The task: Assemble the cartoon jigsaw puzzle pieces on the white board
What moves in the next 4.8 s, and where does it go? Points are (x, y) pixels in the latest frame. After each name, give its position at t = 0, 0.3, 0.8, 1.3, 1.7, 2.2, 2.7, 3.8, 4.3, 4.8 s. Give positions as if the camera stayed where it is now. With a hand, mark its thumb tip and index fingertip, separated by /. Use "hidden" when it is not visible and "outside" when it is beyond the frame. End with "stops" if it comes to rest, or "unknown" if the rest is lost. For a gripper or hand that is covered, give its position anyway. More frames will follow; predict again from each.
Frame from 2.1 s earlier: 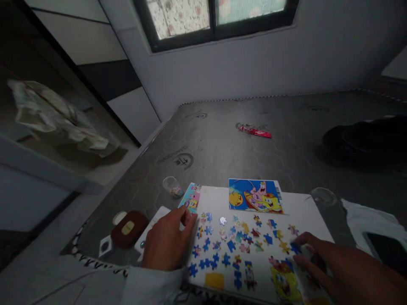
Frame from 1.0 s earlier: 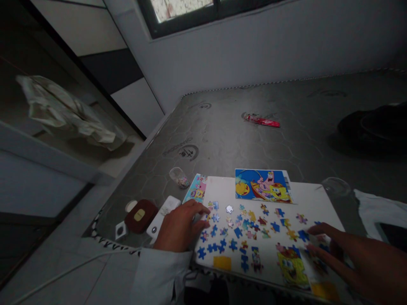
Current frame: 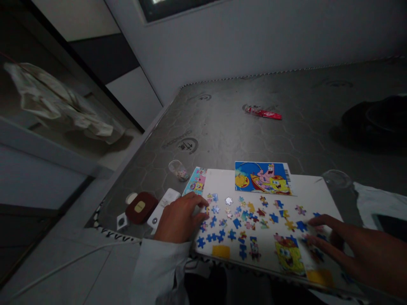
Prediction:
left hand: (205, 215)/(207, 207) (202, 229)/(203, 218) (201, 230)/(205, 219) (205, 235)/(205, 228) (204, 233)/(200, 229) (195, 236)/(193, 231) (197, 236)/(194, 231) (220, 238)/(213, 234) (229, 239)/(221, 235) (232, 230)/(224, 231)

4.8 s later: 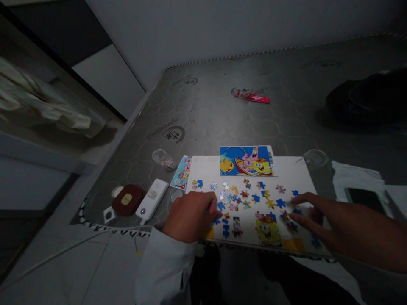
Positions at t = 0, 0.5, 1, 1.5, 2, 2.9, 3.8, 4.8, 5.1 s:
blue jigsaw puzzle piece: (226, 230) (226, 230) (228, 234) (223, 226) (230, 227) (229, 222) (227, 230) (222, 230) (222, 230)
left hand: (216, 213)/(208, 215) (222, 203)/(214, 208) (221, 232)/(216, 228) (218, 232)/(218, 223) (223, 231)/(219, 225) (226, 227)/(218, 228) (226, 220)/(216, 221) (220, 219)/(218, 222) (220, 218)/(217, 221)

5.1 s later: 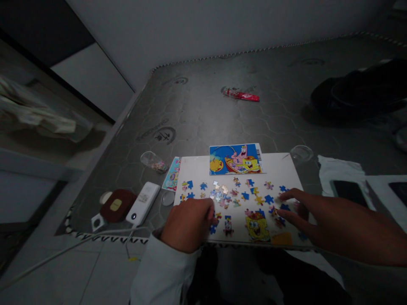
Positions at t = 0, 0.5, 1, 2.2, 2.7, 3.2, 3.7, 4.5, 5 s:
left hand: (210, 218)/(207, 221) (211, 220)/(208, 222) (217, 203)/(217, 201) (226, 212)/(223, 201) (224, 213)/(224, 200) (225, 212)/(223, 201) stops

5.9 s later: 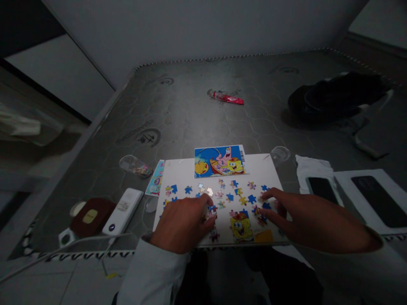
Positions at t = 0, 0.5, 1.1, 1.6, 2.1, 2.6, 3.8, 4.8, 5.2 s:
left hand: (212, 216)/(209, 206) (210, 217)/(208, 203) (209, 212)/(207, 203) (208, 212)/(207, 202) (208, 232)/(203, 229) (214, 225)/(212, 225) (218, 219)/(206, 223) (224, 208)/(210, 231) (218, 205)/(211, 222)
right hand: (262, 209)/(261, 199) (263, 209)/(263, 200) (278, 203)/(279, 199) (287, 201)/(291, 198) (285, 201)/(291, 198) (286, 203)/(288, 199) (283, 202)/(287, 198) stops

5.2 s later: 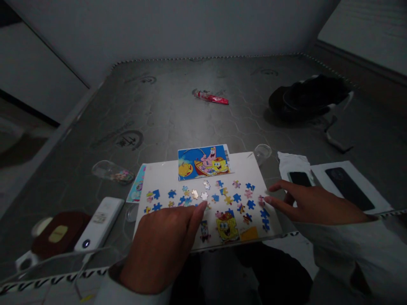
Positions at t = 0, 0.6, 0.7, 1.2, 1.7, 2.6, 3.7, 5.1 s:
left hand: (202, 207)/(196, 226) (185, 201)/(182, 222) (178, 202)/(177, 215) (173, 212)/(183, 199) (169, 221)/(186, 200) (178, 217)/(184, 204) (180, 212)/(184, 201) (181, 211)/(184, 200)

